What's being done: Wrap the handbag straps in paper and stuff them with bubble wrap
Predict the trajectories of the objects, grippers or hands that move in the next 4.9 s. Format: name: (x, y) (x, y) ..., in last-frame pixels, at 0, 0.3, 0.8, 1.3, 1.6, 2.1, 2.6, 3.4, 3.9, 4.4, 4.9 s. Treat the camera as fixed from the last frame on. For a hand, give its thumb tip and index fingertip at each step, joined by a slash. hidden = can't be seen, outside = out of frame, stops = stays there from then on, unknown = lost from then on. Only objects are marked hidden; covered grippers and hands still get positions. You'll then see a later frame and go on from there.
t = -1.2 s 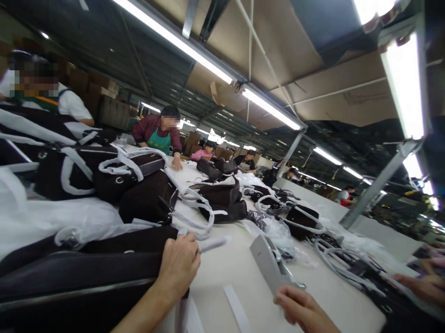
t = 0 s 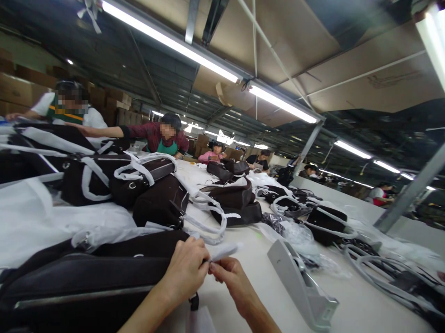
black handbag: (97, 282) (98, 282) (98, 280) (98, 281) (103, 279) (106, 278) (107, 279) (105, 281) stops
white paper sleeve: (222, 252) (224, 251) (224, 256) (225, 255) (223, 251) (224, 250) (223, 249) (226, 256) (222, 290) stops
left hand: (206, 262)/(207, 274) (206, 264)/(205, 274) (207, 263)/(208, 274) (205, 264)/(206, 273) (211, 266)/(206, 274) (209, 253)/(207, 272) (205, 261)/(210, 273) (209, 260)/(207, 273) (206, 265)/(207, 278) (202, 267)/(205, 270) (203, 267)/(213, 250)
right hand: (209, 264)/(207, 274) (209, 264)/(208, 275) (213, 267)/(209, 280) (211, 264)/(205, 273) (212, 263)/(206, 273) (211, 261)/(211, 279) (211, 261)/(211, 278) (212, 266)/(215, 266) (217, 279)/(214, 281) (216, 284)/(215, 285) (217, 284)/(215, 289)

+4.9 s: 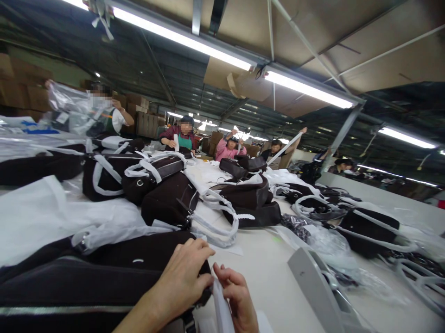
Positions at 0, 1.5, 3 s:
white paper sleeve: (222, 307) (238, 312) (244, 267)
left hand: (205, 277)/(217, 258) (201, 273)/(211, 280) unknown
right hand: (220, 299)/(218, 304) (221, 290)/(221, 296) (229, 268)/(229, 267)

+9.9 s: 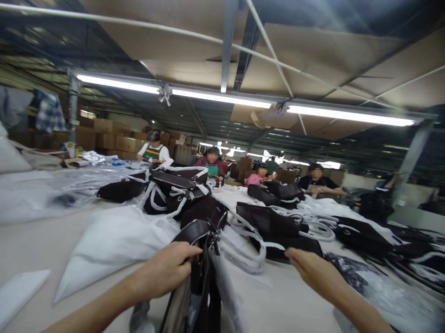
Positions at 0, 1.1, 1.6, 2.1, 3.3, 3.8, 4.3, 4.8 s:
black handbag: (193, 287) (196, 297) (186, 306) (177, 312) (175, 318) (179, 327) (179, 318) (179, 296)
left hand: (192, 263)/(207, 267) (150, 262)/(169, 267) (164, 280)/(181, 287) (153, 278)/(175, 284) (158, 291)/(171, 302) (156, 282)/(174, 290) (156, 289)/(176, 296) (148, 283)/(178, 259)

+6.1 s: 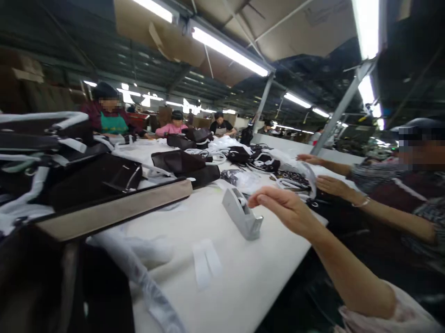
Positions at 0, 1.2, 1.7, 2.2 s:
bubble wrap sheet: hidden outside outside (301, 288)
right hand: (258, 199)/(251, 207) outside outside (355, 259)/(342, 256)

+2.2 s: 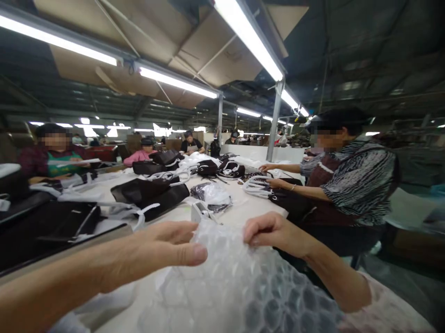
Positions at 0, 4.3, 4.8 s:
bubble wrap sheet: (233, 287) hidden outside
left hand: (197, 256)/(204, 249) (135, 196)/(125, 207) (75, 204)/(76, 190)

